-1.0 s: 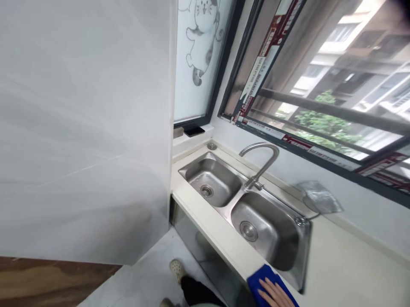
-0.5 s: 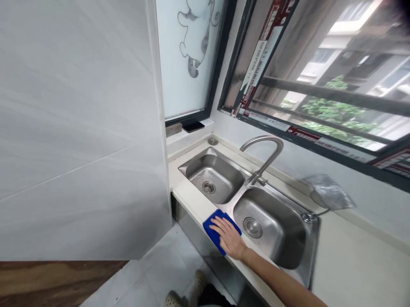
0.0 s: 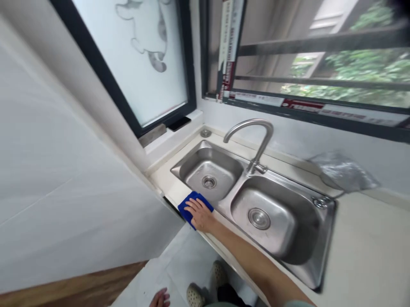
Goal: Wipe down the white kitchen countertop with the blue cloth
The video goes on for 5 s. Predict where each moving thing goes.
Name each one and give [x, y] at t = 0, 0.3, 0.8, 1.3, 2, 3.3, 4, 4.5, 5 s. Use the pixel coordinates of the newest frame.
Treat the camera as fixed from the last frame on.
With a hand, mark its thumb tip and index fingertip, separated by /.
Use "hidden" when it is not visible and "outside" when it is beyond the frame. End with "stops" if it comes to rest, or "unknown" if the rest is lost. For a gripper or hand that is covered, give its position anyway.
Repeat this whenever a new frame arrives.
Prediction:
blue cloth: [195, 209] [219, 230] outside outside [361, 220] [341, 256] [350, 210] [344, 234] [348, 290]
left hand: [163, 278]/[165, 285] [176, 221]/[177, 218] [207, 209]/[210, 206] [206, 204]/[207, 202] [204, 204]/[202, 205] stops
right hand: [193, 219]/[185, 209] [221, 248]/[209, 232] outside outside/[341, 302] [345, 216]/[350, 203] [324, 254]/[324, 237] [337, 209]/[333, 195] [333, 234]/[328, 222] [339, 294]/[338, 271]

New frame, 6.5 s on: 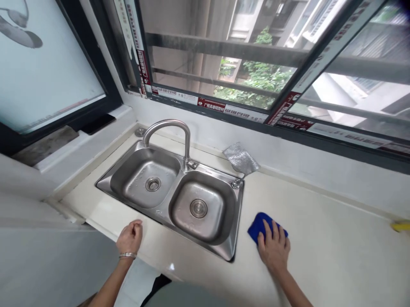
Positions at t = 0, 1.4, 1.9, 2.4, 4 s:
blue cloth: [266, 231] [156, 232] [157, 215] [171, 187] [178, 167]
left hand: [137, 224]/[140, 223] [130, 223]/[136, 220] [127, 223]/[132, 219] [126, 224]/[130, 222] unknown
right hand: [262, 235]/[266, 222] [148, 244]/[149, 223] [157, 214]/[153, 205] [170, 184]/[168, 177] [174, 172]/[173, 168]

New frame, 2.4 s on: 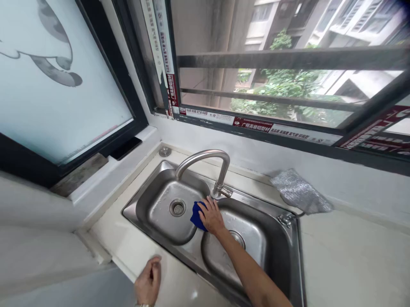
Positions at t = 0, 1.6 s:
blue cloth: [201, 216] [207, 190]
right hand: [200, 212]/[197, 203] [203, 196]/[201, 191]

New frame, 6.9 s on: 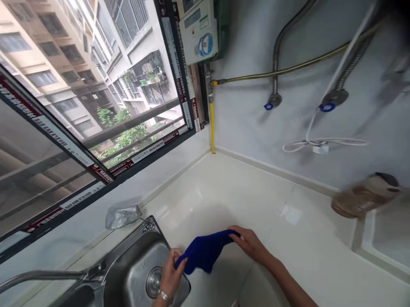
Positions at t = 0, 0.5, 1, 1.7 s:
blue cloth: [205, 250] [209, 269] [207, 269] [212, 240]
left hand: [186, 256]/[183, 258] [184, 247]/[184, 242] [184, 256]/[181, 245] [173, 229]/[177, 217]
right hand: [231, 234]/[226, 233] [236, 254]/[239, 255] [220, 288]/[226, 291] [252, 242]/[255, 235]

